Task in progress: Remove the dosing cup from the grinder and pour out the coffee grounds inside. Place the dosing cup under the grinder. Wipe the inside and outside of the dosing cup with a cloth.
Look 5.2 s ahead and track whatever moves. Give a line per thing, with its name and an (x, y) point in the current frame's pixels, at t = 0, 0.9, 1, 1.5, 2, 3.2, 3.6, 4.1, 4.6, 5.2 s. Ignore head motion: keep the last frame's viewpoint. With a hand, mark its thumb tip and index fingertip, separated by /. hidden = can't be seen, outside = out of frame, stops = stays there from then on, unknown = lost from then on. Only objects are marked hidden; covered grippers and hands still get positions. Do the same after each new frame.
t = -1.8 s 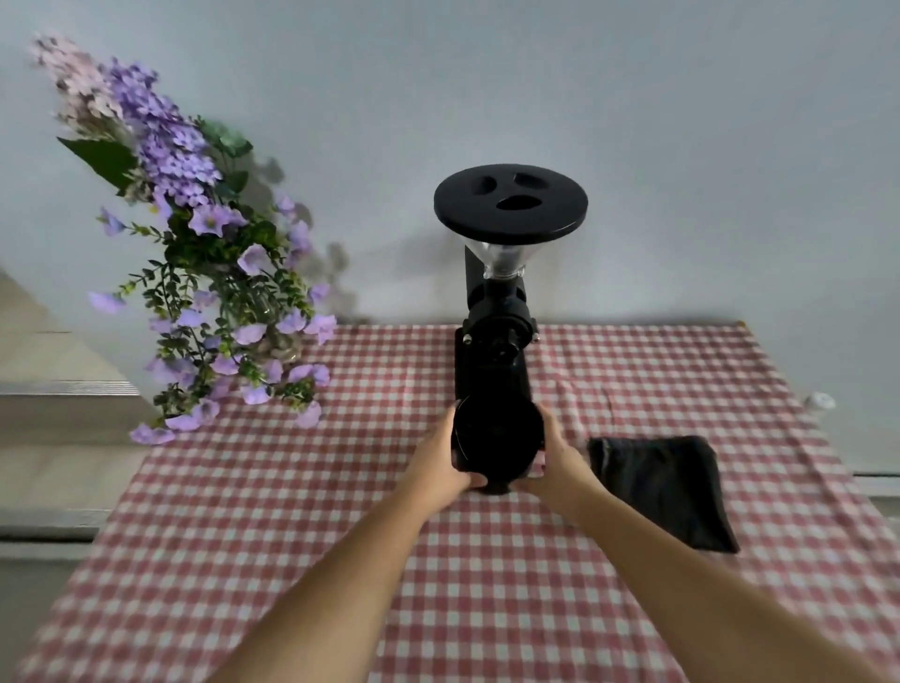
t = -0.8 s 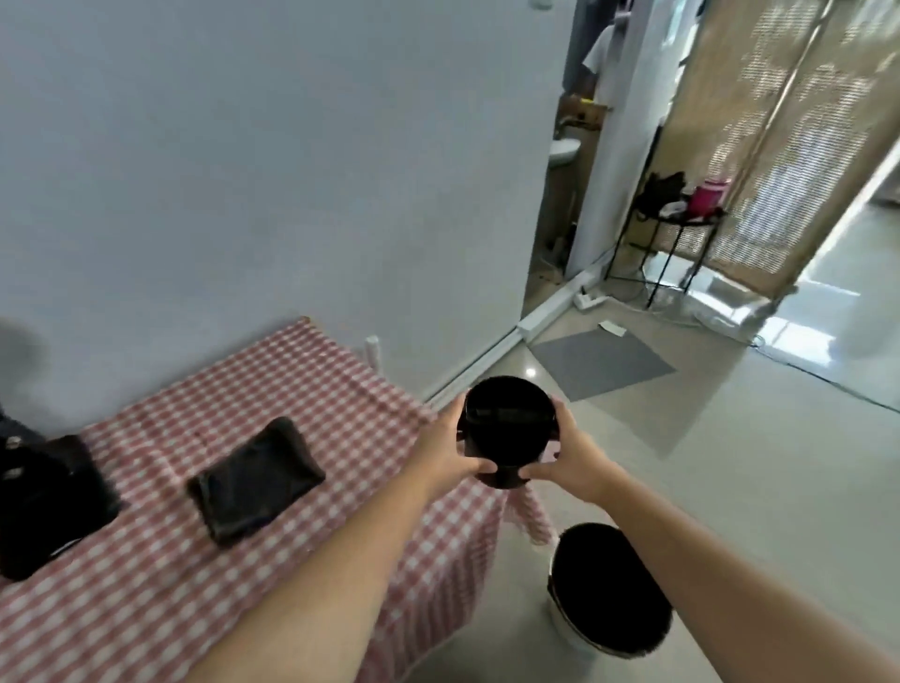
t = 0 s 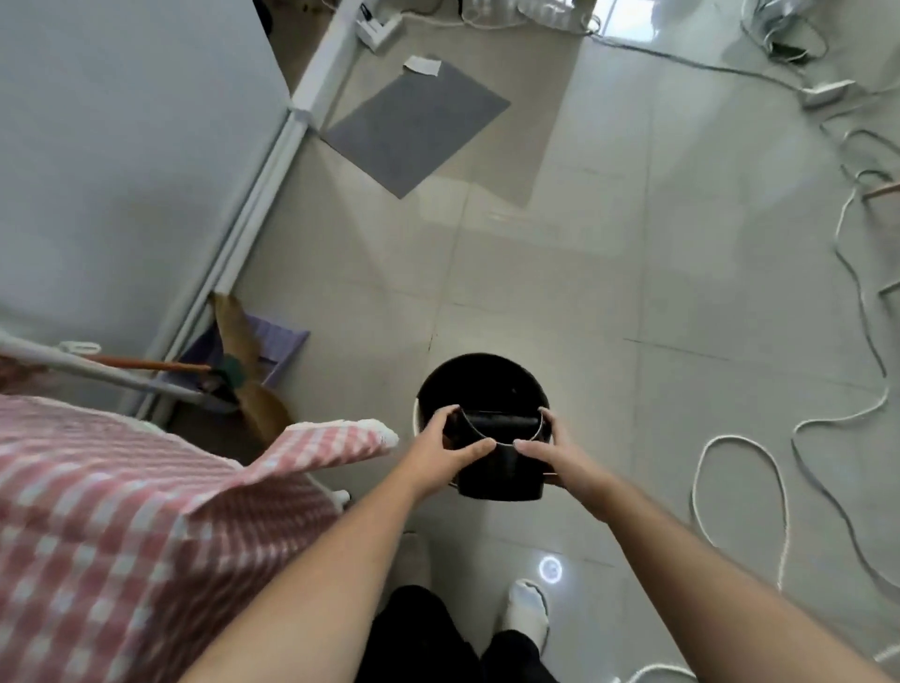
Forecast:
black dosing cup: (501, 455) (507, 439) (507, 438) (525, 405) (213, 420) hidden outside outside stops
left hand: (496, 443)/(462, 407) (498, 384)/(463, 425) (500, 383)/(465, 423) (530, 403)/(494, 350) (226, 529)/(73, 347) unknown
right hand: (507, 450)/(532, 411) (516, 390)/(509, 417) (516, 387)/(510, 413) (532, 441)/(572, 360) (256, 591)/(249, 265) outside outside outside outside unknown

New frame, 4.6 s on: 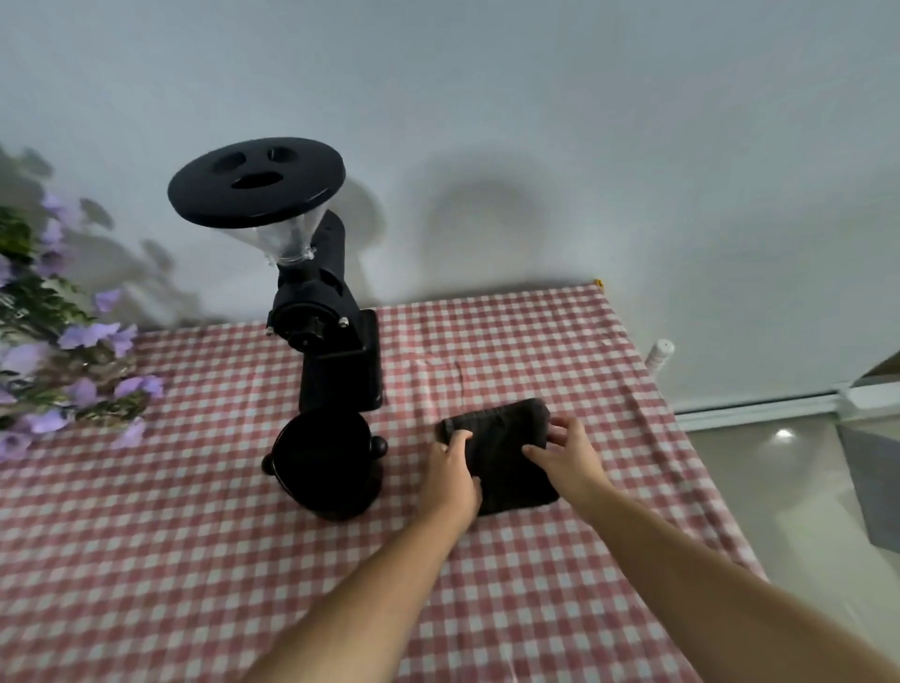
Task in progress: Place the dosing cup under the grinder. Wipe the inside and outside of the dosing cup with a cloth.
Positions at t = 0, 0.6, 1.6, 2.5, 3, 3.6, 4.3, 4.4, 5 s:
black dosing cup: (326, 462) (326, 462) (331, 490) (348, 487) (351, 481) (360, 476) (364, 475) (363, 477) (358, 479)
dark gray cloth: (501, 455) (493, 384) (374, 430) (374, 430) (385, 435) (377, 404) (389, 444) (378, 448) (390, 443)
left hand: (473, 471)/(469, 428) (450, 414)/(439, 362) (327, 505)/(293, 428) (345, 516)/(310, 414) (346, 529)/(316, 411) (349, 524)/(329, 415) (364, 516)/(351, 412) (365, 516)/(341, 416) (365, 518)/(326, 412)
right hand: (524, 445)/(547, 421) (518, 339)/(523, 337) (346, 507)/(322, 450) (379, 479)/(331, 439) (395, 441)/(367, 412) (392, 423)/(358, 397) (375, 433)/(358, 397) (364, 468)/(340, 429) (366, 500)/(316, 482)

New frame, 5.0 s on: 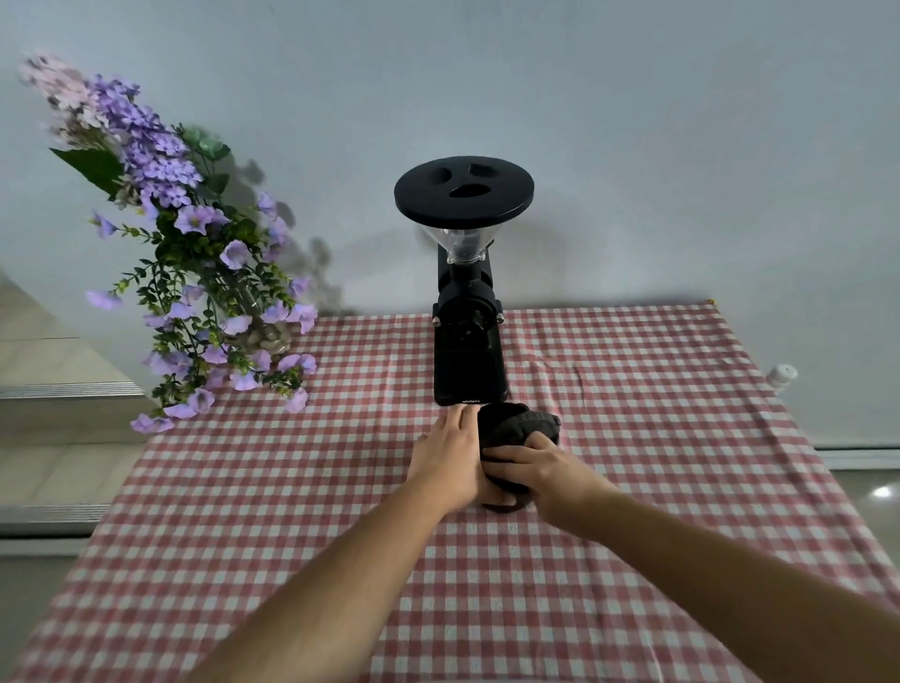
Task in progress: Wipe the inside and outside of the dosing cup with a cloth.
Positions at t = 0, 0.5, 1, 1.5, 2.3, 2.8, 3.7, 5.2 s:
dark gray cloth: (525, 432) (533, 435) (546, 460) (562, 486) (553, 454) (523, 436) (561, 528) (540, 492)
left hand: (515, 494)/(477, 396) (504, 477)/(491, 386) (515, 495)/(490, 390) (516, 497)/(491, 389) (521, 495)/(496, 393) (515, 496)/(491, 388) (517, 494)/(492, 388) (511, 487)/(493, 386)
right hand: (520, 477)/(476, 455) (520, 475)/(482, 442) (530, 441)/(492, 407) (558, 462)/(528, 468) (570, 419)/(544, 401) (532, 448)/(501, 402) (563, 479)/(522, 473) (557, 487)/(532, 457)

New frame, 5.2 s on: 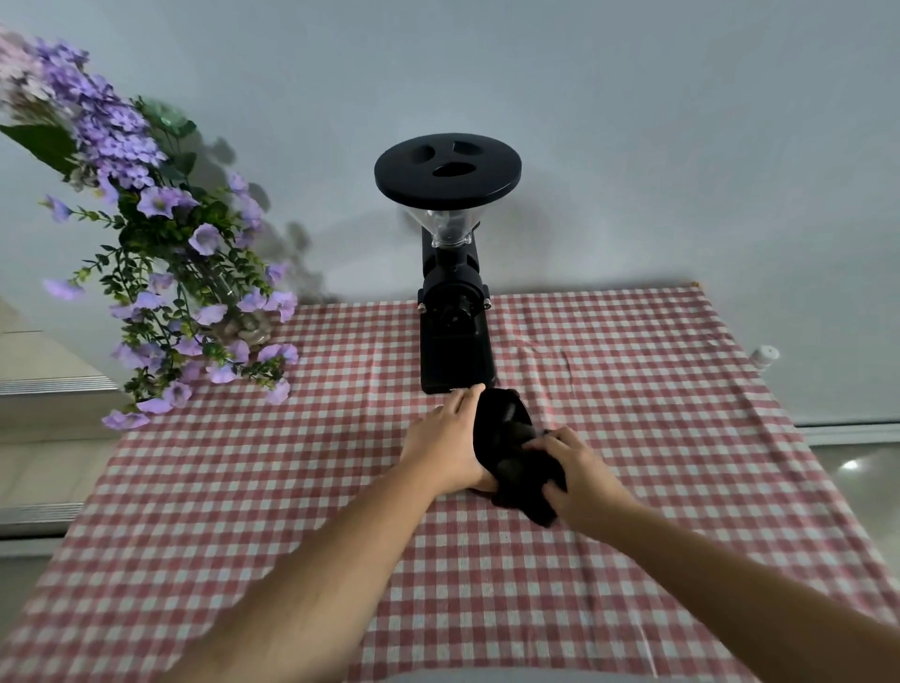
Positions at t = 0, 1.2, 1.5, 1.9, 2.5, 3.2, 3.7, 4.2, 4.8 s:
black dosing cup: (499, 438) (498, 441) (497, 439) (495, 441) (496, 438) (488, 433) (489, 435) (483, 438) (478, 439)
dark gray cloth: (530, 479) (542, 458) (548, 439) (559, 436) (534, 425) (542, 427) (543, 436) (538, 413) (485, 391)
left hand: (501, 474)/(481, 374) (516, 489)/(486, 373) (495, 479)/(490, 373) (489, 490)/(499, 378) (510, 473)/(469, 373) (531, 460)/(458, 365) (517, 473)/(472, 370) (500, 477)/(472, 382) (501, 476)/(464, 383)
right hand: (547, 473)/(522, 445) (545, 465)/(535, 429) (560, 440)/(543, 410) (575, 434)/(562, 412) (550, 425)/(531, 395) (555, 420)/(538, 410) (554, 430)/(533, 425) (556, 400)/(524, 377) (514, 421)/(486, 426)

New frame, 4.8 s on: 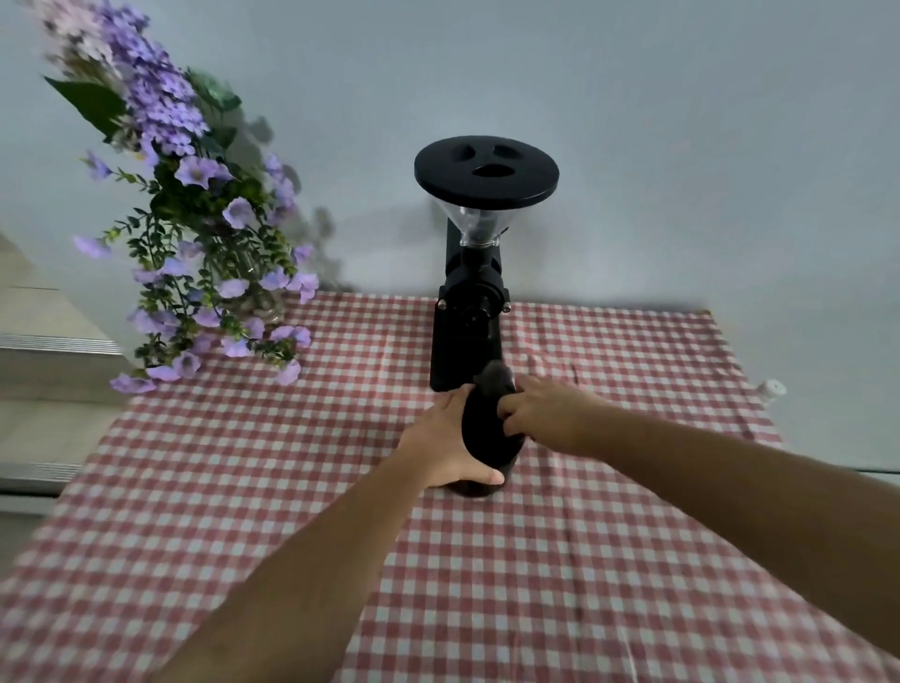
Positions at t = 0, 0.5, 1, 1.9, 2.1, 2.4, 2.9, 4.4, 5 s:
dark gray cloth: (496, 391) (521, 438) (504, 413) (535, 458) (537, 437) (518, 407) (526, 418) (531, 444) (549, 434)
right hand: (523, 424)/(493, 427) (534, 414)/(492, 406) (532, 421)/(495, 435) (536, 475)/(510, 434) (553, 424)/(511, 407) (530, 461)/(484, 440) (540, 444)/(510, 412) (545, 465)/(498, 431) (561, 432)/(551, 395)

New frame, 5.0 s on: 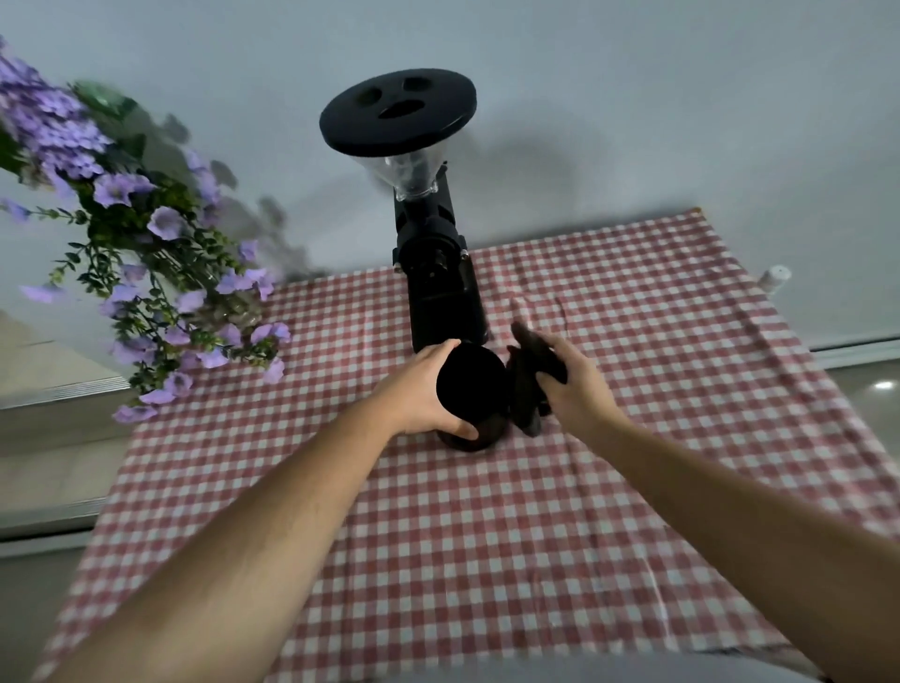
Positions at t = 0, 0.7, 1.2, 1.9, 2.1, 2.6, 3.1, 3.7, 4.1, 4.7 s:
dark gray cloth: (532, 375) (522, 429) (526, 429) (544, 389) (515, 398) (540, 388) (523, 386) (563, 371) (604, 398) (596, 413)
left hand: (478, 434)/(466, 337) (496, 424)/(475, 337) (488, 434)/(483, 349) (483, 436)/(439, 346) (495, 405)/(406, 349) (515, 421)/(434, 347) (490, 453)/(460, 339) (448, 445)/(475, 334) (453, 441)/(475, 331) (442, 407)/(413, 384)
right hand: (543, 370)/(527, 335) (534, 441)/(513, 407) (539, 446)/(510, 420) (571, 370)/(546, 361) (535, 386)/(500, 358) (553, 370)/(530, 358) (534, 365)/(499, 351) (579, 353)/(549, 343) (620, 443)/(572, 411) (540, 340)/(524, 331)

